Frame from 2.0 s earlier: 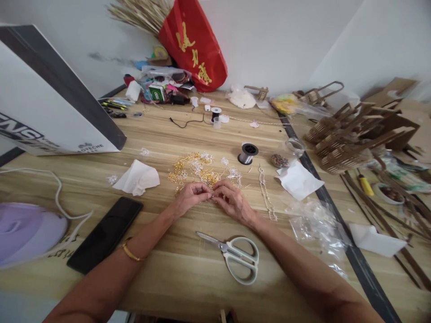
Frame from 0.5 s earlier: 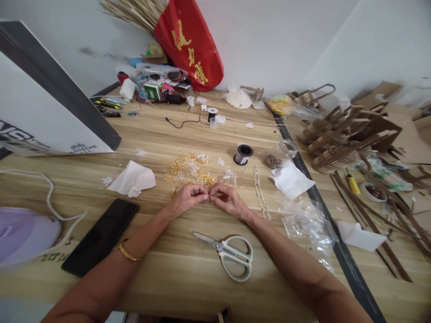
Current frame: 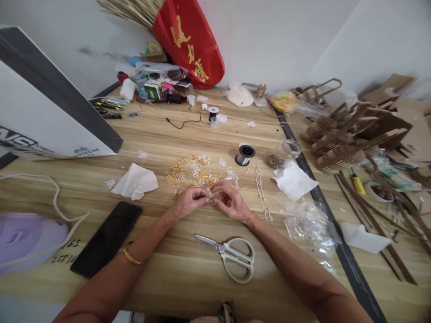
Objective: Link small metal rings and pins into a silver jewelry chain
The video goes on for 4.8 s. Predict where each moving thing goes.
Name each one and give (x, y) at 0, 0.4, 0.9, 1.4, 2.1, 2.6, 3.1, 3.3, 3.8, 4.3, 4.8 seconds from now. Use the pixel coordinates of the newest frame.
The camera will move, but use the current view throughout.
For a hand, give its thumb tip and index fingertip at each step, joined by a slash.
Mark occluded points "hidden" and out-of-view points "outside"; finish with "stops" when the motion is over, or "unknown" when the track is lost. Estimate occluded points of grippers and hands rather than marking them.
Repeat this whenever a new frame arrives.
right hand: (213, 202)/(211, 194) (214, 198)/(210, 199) stops

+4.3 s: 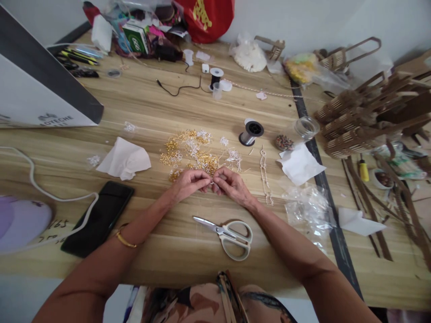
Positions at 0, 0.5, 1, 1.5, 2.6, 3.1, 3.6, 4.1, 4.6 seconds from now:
left hand: (213, 182)/(212, 185) (213, 182)/(211, 186) (215, 191)/(212, 186) (213, 187)/(213, 185) (210, 184)/(211, 181) (211, 182)/(209, 184) (208, 180)/(207, 183) (207, 182)/(207, 185) (209, 178)/(206, 183)

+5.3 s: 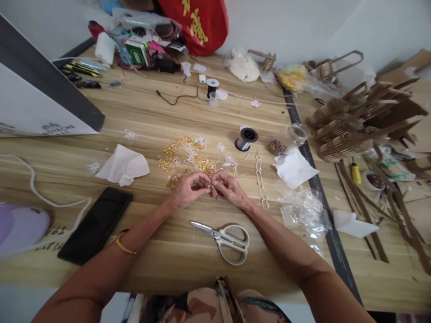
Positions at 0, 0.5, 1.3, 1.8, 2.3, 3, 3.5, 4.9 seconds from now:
left hand: (211, 191)/(210, 185) (210, 188)/(209, 187) (211, 192)/(208, 186) (210, 191)/(209, 190) (210, 195)/(209, 191) (210, 188)/(209, 190) (210, 186)/(208, 189) (209, 182)/(207, 185)

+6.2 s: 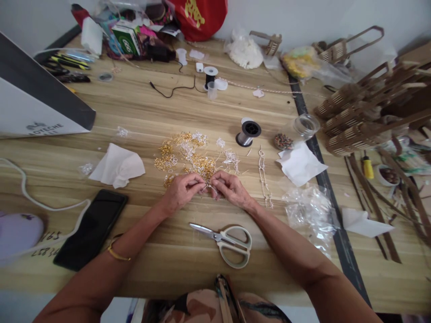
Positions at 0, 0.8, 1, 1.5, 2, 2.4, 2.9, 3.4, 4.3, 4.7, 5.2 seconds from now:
white-handled scissors: (223, 239) (223, 239) (223, 239) (223, 239) (223, 239) (223, 239) (222, 241) (234, 233) (232, 224) (231, 219) (229, 220)
thin silver link chain: (208, 186) (207, 190) (206, 189) (204, 189) (210, 194) (224, 202) (231, 200) (231, 198) (234, 197) (233, 196) (231, 194)
left hand: (207, 186)/(204, 187) (202, 190)/(199, 195) (203, 186)/(202, 190) (206, 184)/(207, 192) (208, 198)/(209, 196) (206, 195)/(207, 194) (204, 189)/(204, 189) (201, 184)/(199, 185) stops
right hand: (214, 182)/(211, 186) (211, 188)/(209, 195) (212, 187)/(209, 192) (210, 188)/(208, 190) (217, 192)/(213, 192) (234, 216)/(230, 200) (234, 257)/(222, 241) (237, 253)/(228, 224) (238, 245)/(223, 220) (237, 239)/(221, 214) (234, 239)/(220, 216)

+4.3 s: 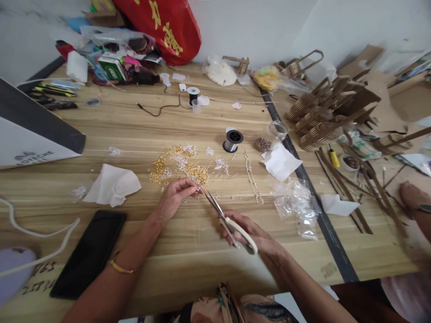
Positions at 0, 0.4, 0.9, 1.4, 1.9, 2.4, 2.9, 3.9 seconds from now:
white-handled scissors: (229, 222) (228, 217) (226, 219) (225, 218) (227, 219) (225, 217) (222, 214) (215, 210)
right hand: (236, 236)/(221, 219) (234, 231)/(219, 214) (232, 233)/(217, 216) (230, 230)/(217, 216) (231, 230)/(218, 216) (229, 231)/(216, 214) (223, 228)/(213, 209) (210, 219)/(207, 203)

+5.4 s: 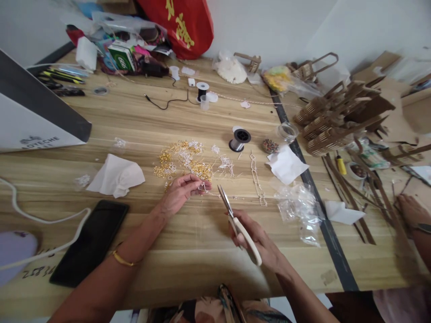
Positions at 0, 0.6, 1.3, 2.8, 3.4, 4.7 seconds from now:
white-handled scissors: (236, 223) (223, 215) (218, 208) (223, 236) stops
thin silver link chain: (232, 197) (230, 197) (230, 196) (214, 195) (226, 193) (223, 197)
left hand: (202, 183)/(201, 184) (203, 183)/(202, 184) (203, 184)/(201, 184) (207, 190)/(207, 190) (207, 194)/(208, 193) (195, 200)/(193, 201)
right hand: (236, 236)/(226, 215) (223, 224)/(214, 213) (217, 214)/(210, 207) (212, 200)/(210, 192) (234, 196)/(230, 189) (251, 201)/(249, 203)

